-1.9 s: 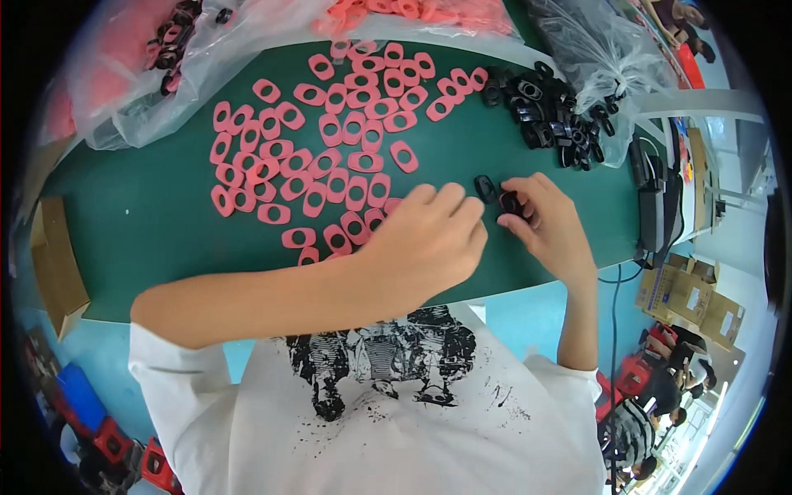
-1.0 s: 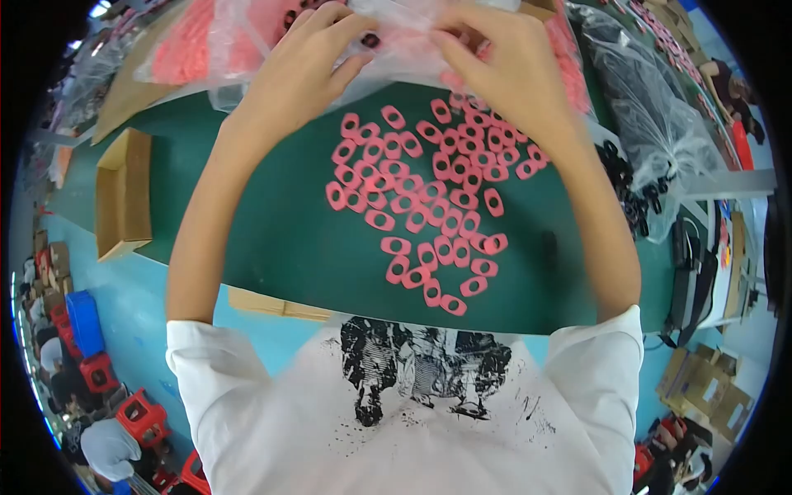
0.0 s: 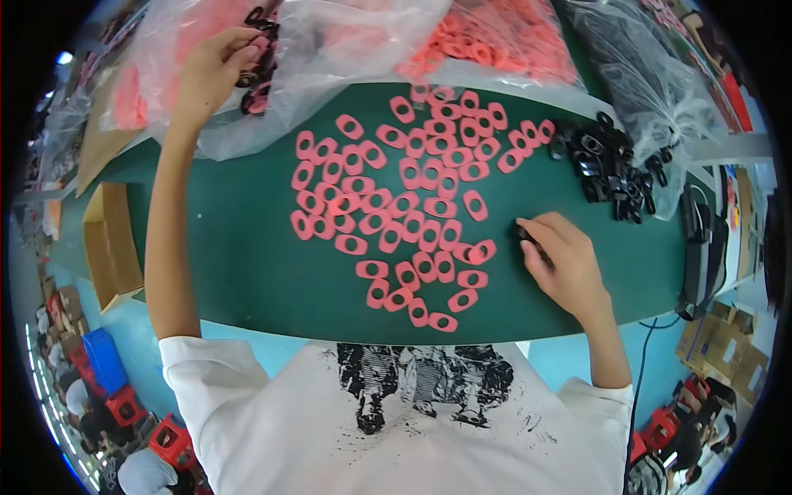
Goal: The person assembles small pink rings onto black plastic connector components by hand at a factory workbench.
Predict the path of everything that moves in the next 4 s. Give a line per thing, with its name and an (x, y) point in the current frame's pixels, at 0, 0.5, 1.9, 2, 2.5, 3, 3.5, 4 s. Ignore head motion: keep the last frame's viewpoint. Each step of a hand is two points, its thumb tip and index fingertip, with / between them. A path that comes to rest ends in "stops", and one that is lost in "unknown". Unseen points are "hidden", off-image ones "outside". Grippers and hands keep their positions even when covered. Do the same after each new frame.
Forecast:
black connector with pink ring: (263, 35) (222, 21) hidden hidden hidden hidden hidden hidden
black plastic connector: (526, 235) hidden (554, 230) (553, 230) (528, 224) (525, 225) stops
black plastic connector: hidden hidden hidden hidden hidden (598, 202) (546, 257) (520, 283)
left hand: (252, 46)/(260, 35) (206, 29)/(232, 17) (482, 170)/(495, 146) (478, 184)/(495, 158) (511, 239)/(518, 217) (479, 234)/(494, 226) (498, 233)/(500, 222) (498, 233)/(504, 216)
right hand: (526, 246)/(522, 223) (538, 236)/(539, 212) (546, 238)/(550, 213) (542, 242)/(547, 213) (553, 215)/(572, 201) (594, 212)/(604, 194) (546, 269)/(553, 250) (516, 292)/(527, 281)

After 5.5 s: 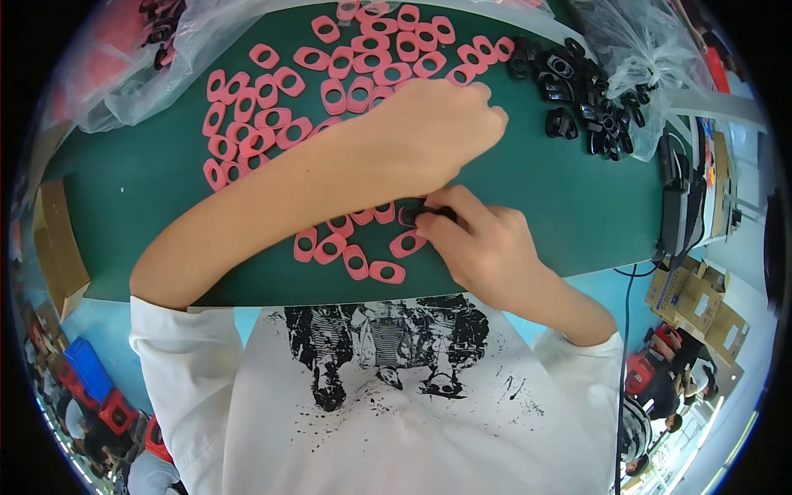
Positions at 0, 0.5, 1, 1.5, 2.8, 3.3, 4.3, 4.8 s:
black plastic connector: hidden hidden hidden (482, 105) (503, 66) (446, 142) (419, 176) (406, 192)
black plastic connector: (417, 215) (428, 205) (509, 197) (518, 138) hidden hidden hidden hidden
black plastic connector: hidden hidden hidden hidden (554, 121) (474, 184) (469, 157) (469, 169)
pink oval ring: (407, 217) (419, 204) (505, 191) (521, 135) hidden hidden hidden hidden
left hand: (455, 144)/(459, 128) (462, 133)/(477, 115) (470, 128)/(480, 115) (471, 118)/(474, 105) (483, 74)/(502, 55) (432, 164)/(448, 134) (403, 205)/(409, 176) (391, 202)/(397, 176)
right hand: (440, 238)/(430, 225) (433, 230)/(438, 220) (496, 211)/(504, 189) (509, 146)/(513, 117) (538, 119)/(552, 112) (474, 191)/(475, 167) (456, 174)/(456, 137) (466, 186)/(461, 152)

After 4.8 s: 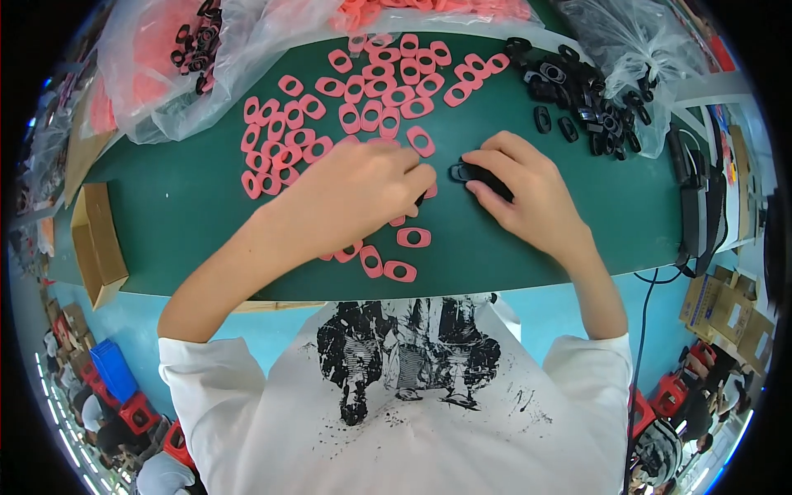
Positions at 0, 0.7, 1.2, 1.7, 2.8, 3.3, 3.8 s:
black plastic connector: (420, 198) (412, 186) (406, 177) (405, 150) hidden hidden hidden
black plastic connector: (473, 174) (473, 234) (412, 237) (408, 233) (424, 231) stops
black plastic connector: (568, 129) (568, 129) (568, 129) (568, 129) (568, 129) (513, 203) (453, 277)
left hand: (406, 208)/(410, 184) (366, 194)/(398, 178) (391, 188)/(398, 168) (395, 166)/(409, 143) (430, 183)/(409, 175) (449, 180)/(435, 167) (428, 203)/(434, 185)
right hand: (475, 193)/(466, 161) (485, 263)/(475, 213) (426, 255)/(422, 233) (416, 248)/(418, 235) (581, 183)/(585, 173) (523, 203)/(527, 187) (452, 294)/(451, 277)

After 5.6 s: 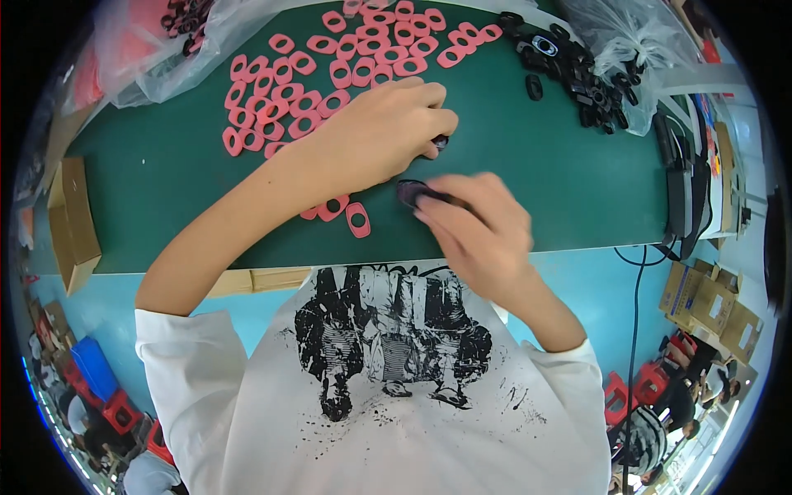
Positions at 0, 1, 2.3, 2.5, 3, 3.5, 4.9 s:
black plastic connector: (533, 87) (533, 87) (374, 184) (329, 170) (339, 182) (334, 176) (363, 248)
black plastic connector: hidden hidden hidden (542, 70) (497, 134) (494, 166) (400, 188)
pink oval ring: hidden (373, 173) (373, 173) (373, 173) (373, 173) (373, 173) (386, 189)
left hand: (419, 147)/(430, 134) (170, 10)/outside (362, 200)/(362, 167) (333, 177)/(326, 148) (337, 194)/(331, 162) (340, 194)/(330, 158) (347, 263)/(342, 252)
right hand: (429, 212)/(432, 202) outside (493, 118)/(493, 94) (540, 77)/(541, 56) (501, 142)/(502, 144) (494, 190)/(489, 147) (414, 211)/(404, 191)

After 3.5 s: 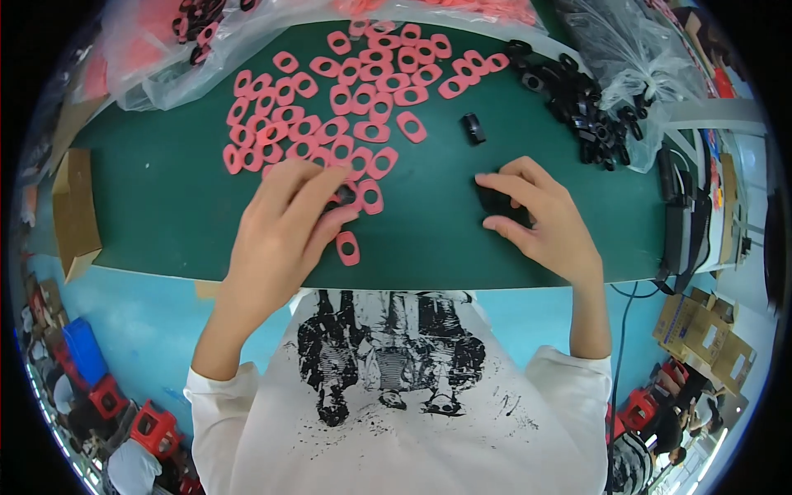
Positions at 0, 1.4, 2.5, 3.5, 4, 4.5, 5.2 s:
black plastic connector: (343, 196) (366, 264) (394, 271) hidden hidden (416, 256) hidden
black plastic connector: (495, 198) (404, 213) (401, 218) (429, 217) (427, 224) (412, 269) (218, 95)
pink oval ring: (348, 247) (348, 247) (384, 272) hidden hidden (384, 255) hidden
pink oval ring: (370, 197) (390, 214) (392, 219) (418, 218) (417, 226) (399, 265) hidden
left hand: (347, 215)/(340, 182) (349, 279)/(345, 270) (359, 296)/(368, 281) (358, 303)/(378, 266) (359, 307)/(376, 271) (386, 272)/(407, 235) (210, 82)/(233, 68)
right hand: (493, 221)/(492, 180) (416, 235)/(408, 218) (407, 245)/(414, 232) (430, 240)/(435, 224) (440, 243)/(439, 231) (402, 307)/(424, 254) (487, 145)/(497, 108)

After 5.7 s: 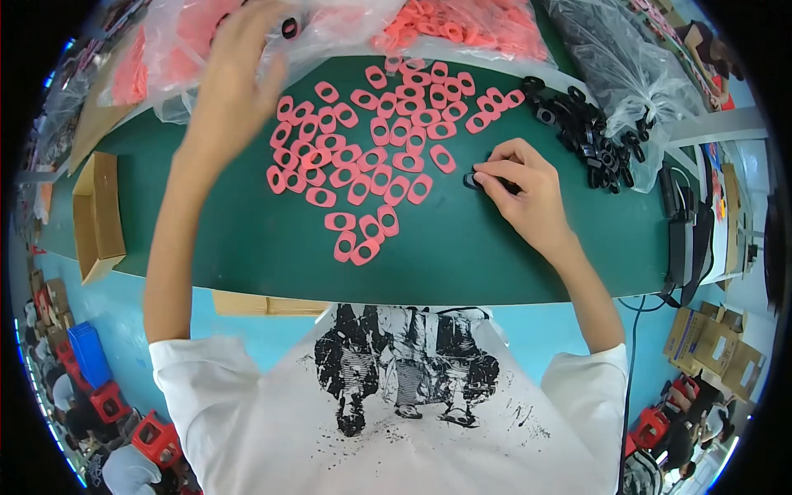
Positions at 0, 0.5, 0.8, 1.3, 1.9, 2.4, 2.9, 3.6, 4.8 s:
black plastic connector: (476, 181) (466, 199) (473, 199) (466, 201) (464, 222) (449, 211) (448, 212) (448, 241) (445, 245)
black plastic connector: hidden hidden hidden hidden hidden (603, 175) (529, 211) (517, 203) (474, 177)
black plastic connector: hidden hidden hidden hidden hidden (592, 159) (543, 162) stops
pink oval ring: (420, 188) (424, 194) (444, 211) (436, 210) hidden hidden hidden hidden hidden
pink oval ring: (443, 158) (443, 158) (443, 158) (443, 158) (443, 158) (443, 158) (443, 158) (443, 158) (458, 186)
left hand: (285, 49)/(292, 18) (411, 210)/(414, 188) (422, 215)/(428, 205) (396, 147)/(401, 141) (429, 229)/(445, 204) (419, 219)/(431, 205) (417, 218)/(430, 204) (431, 263)/(439, 251) (402, 202)/(402, 193)
right hand: (487, 176)/(482, 165) (466, 212)/(457, 180) (477, 205)/(467, 191) (464, 218)/(467, 191) (445, 234)/(455, 206) (597, 177)/(604, 165) (524, 229)/(537, 214) (510, 214)/(510, 188) (474, 186)/(470, 171)

